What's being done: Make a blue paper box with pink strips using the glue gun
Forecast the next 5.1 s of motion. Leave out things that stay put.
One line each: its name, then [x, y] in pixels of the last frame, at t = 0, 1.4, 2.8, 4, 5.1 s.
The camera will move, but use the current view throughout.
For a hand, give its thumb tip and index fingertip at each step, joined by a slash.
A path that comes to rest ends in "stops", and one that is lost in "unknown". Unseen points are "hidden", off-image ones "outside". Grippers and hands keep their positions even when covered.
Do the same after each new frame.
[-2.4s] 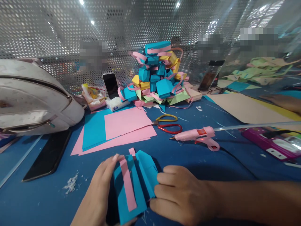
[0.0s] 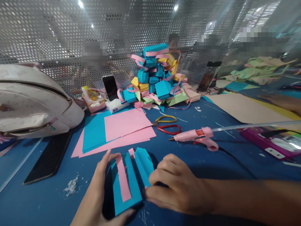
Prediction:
blue paper box with pink strips: [130, 180] [132, 182] [133, 187] stops
left hand: [128, 194]/[109, 152] [127, 196]/[109, 154] [128, 204]/[112, 154] [129, 205]/[112, 154] [130, 207]/[111, 154]
right hand: [148, 190]/[152, 191] [150, 185]/[155, 193] [155, 218]/[150, 213] [157, 216]/[150, 213] [158, 211]/[151, 211]

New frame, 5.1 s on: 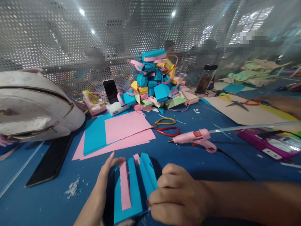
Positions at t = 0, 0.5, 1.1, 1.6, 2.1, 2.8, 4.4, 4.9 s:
blue paper box with pink strips: [133, 188] [134, 189] [133, 189] [133, 188] [133, 187] [132, 182] hidden hidden
left hand: [131, 209]/[112, 156] [129, 208]/[113, 157] [130, 208]/[113, 157] [130, 207]/[113, 156] [130, 207]/[112, 156] [129, 200]/[112, 154] unknown
right hand: [156, 210]/[150, 211] [160, 220]/[152, 217] [161, 217]/[150, 212] [157, 209]/[148, 210] [158, 223]/[149, 220] [168, 225]/[153, 217] [147, 167]/[152, 158] [146, 171]/[150, 168]

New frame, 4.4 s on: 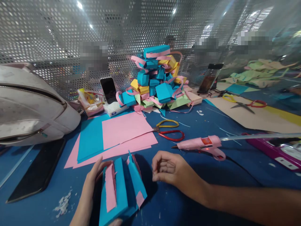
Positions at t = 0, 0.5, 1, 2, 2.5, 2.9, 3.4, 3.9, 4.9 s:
blue paper box with pink strips: hidden hidden [115, 194] hidden hidden hidden [118, 205] [125, 216] [135, 224]
right hand: [151, 181]/[156, 170] [149, 185]/[154, 182] [149, 191]/[154, 186] [112, 218]/[115, 190] [30, 203]/[40, 198] [74, 191]/[68, 200] [159, 192]/[147, 186] outside/[135, 184] [145, 213]/[122, 186]

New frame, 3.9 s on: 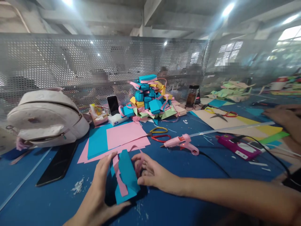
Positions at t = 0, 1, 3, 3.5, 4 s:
blue paper box with pink strips: [126, 176] [131, 178] [131, 157] [131, 158] [128, 167]
left hand: [126, 192]/[110, 155] [124, 197]/[117, 165] unknown
right hand: [137, 184]/[132, 162] [136, 167]/[124, 164] [134, 164]/[127, 152] [134, 176]/[126, 152] [136, 184]/[126, 151]

